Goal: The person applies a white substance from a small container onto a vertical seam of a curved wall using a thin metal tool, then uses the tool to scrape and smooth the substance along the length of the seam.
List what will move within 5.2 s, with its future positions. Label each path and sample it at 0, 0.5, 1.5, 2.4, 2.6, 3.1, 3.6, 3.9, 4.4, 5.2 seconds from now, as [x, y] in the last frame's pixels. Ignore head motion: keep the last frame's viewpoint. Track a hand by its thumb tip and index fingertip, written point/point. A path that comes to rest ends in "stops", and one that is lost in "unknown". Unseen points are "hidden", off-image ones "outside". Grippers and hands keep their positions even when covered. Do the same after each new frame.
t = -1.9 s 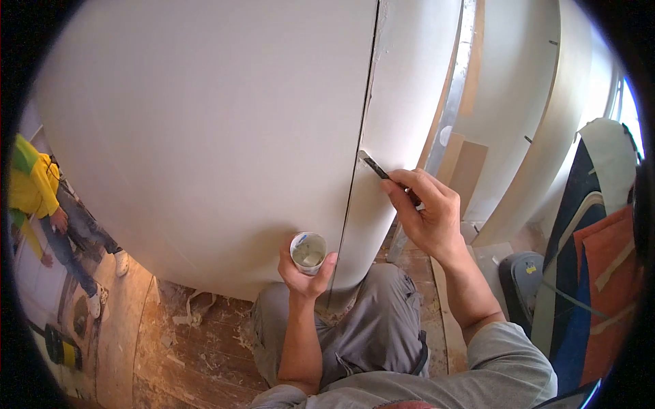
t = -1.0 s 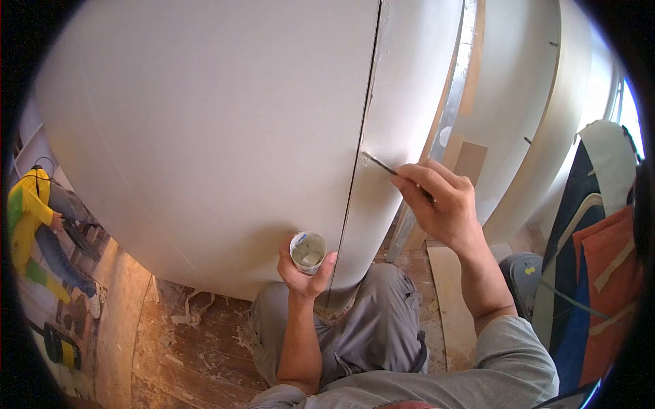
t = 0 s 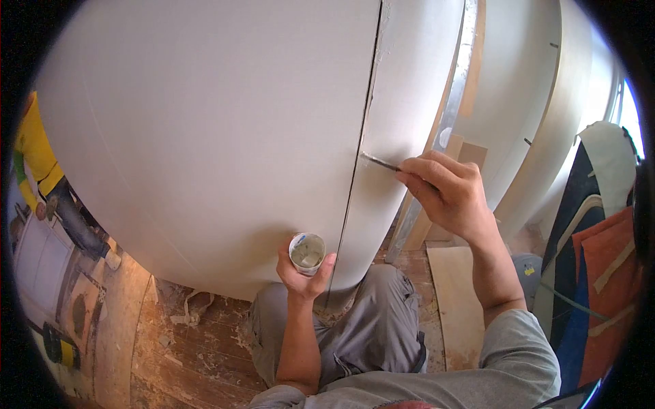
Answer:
thin metal scraper with black grip: [392, 168] [394, 152] [387, 159] [390, 161] [393, 175] [381, 175] [385, 157] [392, 143] [400, 158] [381, 160]
right hand: [403, 172]/[406, 164] [405, 163]/[407, 152] [409, 168]/[403, 158] [412, 170]/[405, 156] [412, 184]/[405, 169] [410, 182]/[397, 172] [411, 162]/[399, 155] [418, 152]/[405, 143] [403, 174]/[401, 155] [389, 171]/[390, 153]

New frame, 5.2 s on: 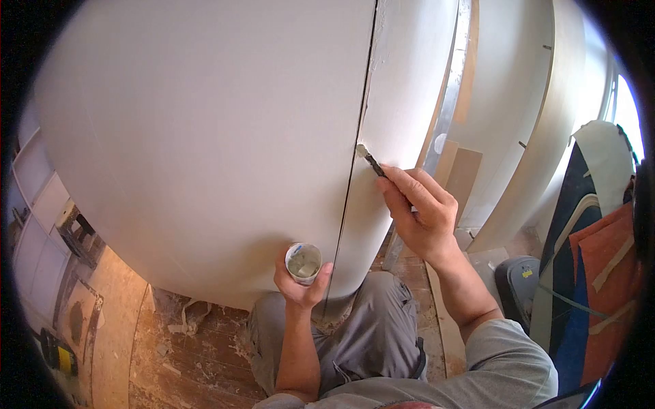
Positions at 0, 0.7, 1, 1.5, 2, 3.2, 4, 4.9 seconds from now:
thin metal scraper with black grip: [377, 169] [380, 168] [385, 147] [383, 156] [385, 146] [384, 147] [381, 168] [396, 138]
right hand: [385, 180]/[386, 162] [397, 176]/[392, 163] [407, 155]/[398, 145] [406, 162]/[395, 151] [406, 162]/[394, 144] [413, 153]/[400, 144] [411, 175]/[399, 168] [411, 148]/[407, 133]

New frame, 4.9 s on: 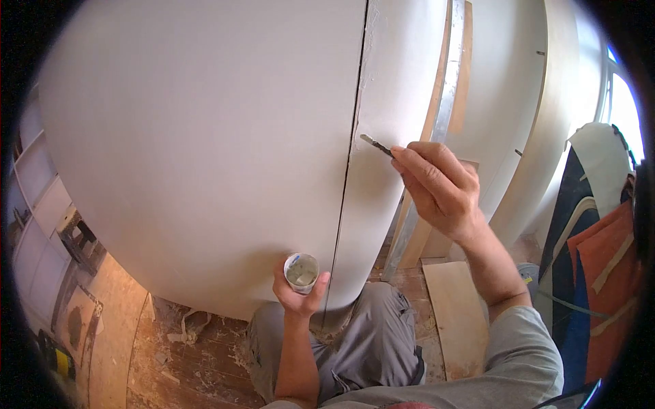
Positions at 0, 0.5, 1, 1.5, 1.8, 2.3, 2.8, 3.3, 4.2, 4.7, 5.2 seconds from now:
thin metal scraper with black grip: [387, 151] [372, 166] [378, 155] [375, 159] [381, 142] [375, 153] [388, 154] [377, 155] [367, 152] [363, 159] [369, 151]
right hand: [401, 160]/[397, 147] [379, 178]/[380, 159] [384, 169]/[384, 144] [386, 173]/[383, 150] [393, 158]/[388, 136] [398, 164]/[386, 147] [392, 167]/[390, 142] [378, 168]/[383, 144] [370, 167]/[376, 150] [368, 173]/[373, 156] [374, 166]/[378, 149]

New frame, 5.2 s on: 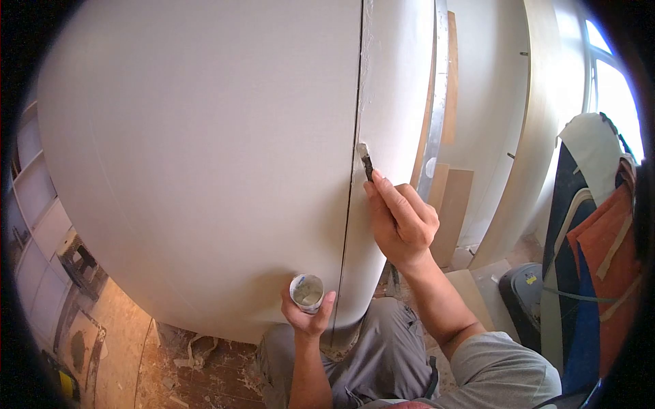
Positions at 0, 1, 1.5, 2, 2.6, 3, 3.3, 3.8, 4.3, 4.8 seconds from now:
small paper cup of white filler: [307, 292] [306, 293] [306, 292] [307, 292] [308, 293] [306, 293] [306, 292] [308, 292] [315, 284] [328, 289]
thin metal scraper with black grip: [368, 170] [367, 162] [370, 173] [386, 186] [373, 203] [379, 173] [382, 150] [392, 182] [374, 265] [354, 273]
left hand: [329, 291]/[302, 275] [330, 290]/[303, 276] [329, 289]/[300, 275] [330, 289]/[303, 274] [330, 289]/[301, 273] [330, 289]/[301, 275] [330, 289]/[302, 275] [331, 289]/[303, 275] [330, 283]/[302, 259] [341, 291]/[316, 261]
right hand: [373, 184]/[377, 168] [372, 177]/[376, 161] [376, 188]/[379, 170] [398, 196]/[389, 177] [400, 205]/[387, 200] [407, 177]/[396, 173] [408, 152]/[400, 148] [409, 186]/[404, 181] [407, 265]/[387, 259] [395, 287]/[382, 268]

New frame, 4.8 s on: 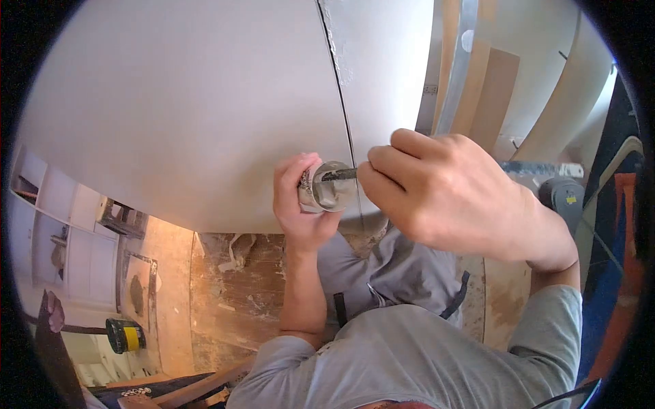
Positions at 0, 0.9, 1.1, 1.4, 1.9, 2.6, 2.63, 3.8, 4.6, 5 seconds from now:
small paper cup of white filler: [329, 188] [317, 165] [307, 148] [270, 112] [282, 133] stops
thin metal scraper with black grip: [348, 174] [374, 150] [396, 103] [378, 17] [356, 7] outside outside outside outside [376, 14]
left hand: [347, 188]/[310, 156] [342, 164]/[298, 140] [340, 149]/[292, 122] [317, 112]/[257, 84] [322, 131]/[262, 105] stops
right hand: [406, 194]/[387, 168] [409, 159]/[400, 144] [415, 120]/[412, 97] [408, 46]/outside [408, 43]/[366, 8] [410, 28]/outside [411, 27]/outside [405, 13]/outside [413, 12]/outside [403, 23]/[398, 9]

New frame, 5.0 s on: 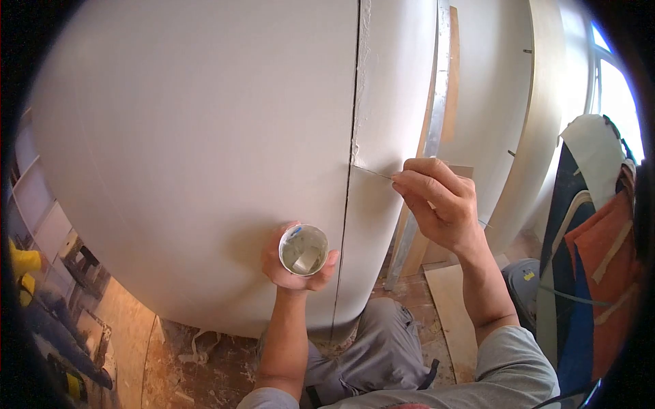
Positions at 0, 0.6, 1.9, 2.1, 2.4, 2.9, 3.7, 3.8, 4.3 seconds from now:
small paper cup of white filler: [303, 249] [302, 252] [303, 250] [303, 249] [303, 249] [303, 251] [286, 271] stops
thin metal scraper with black grip: [386, 176] [385, 152] [428, 120] [424, 97] [412, 98] [414, 103] [372, 249] [370, 242] [365, 237]
left hand: [334, 251]/[290, 224] [331, 253]/[289, 225] [330, 253]/[296, 232] [332, 251]/[299, 229] [331, 248]/[294, 226] [328, 252]/[294, 232] [312, 268]/[280, 248] stops
right hand: [400, 182]/[400, 175] [403, 158]/[402, 151] [432, 127]/[442, 112] [423, 107]/[435, 91] [414, 109]/[422, 96] [415, 121]/[415, 111] [373, 256]/[377, 256] [370, 249]/[376, 246] [366, 241]/[375, 235]

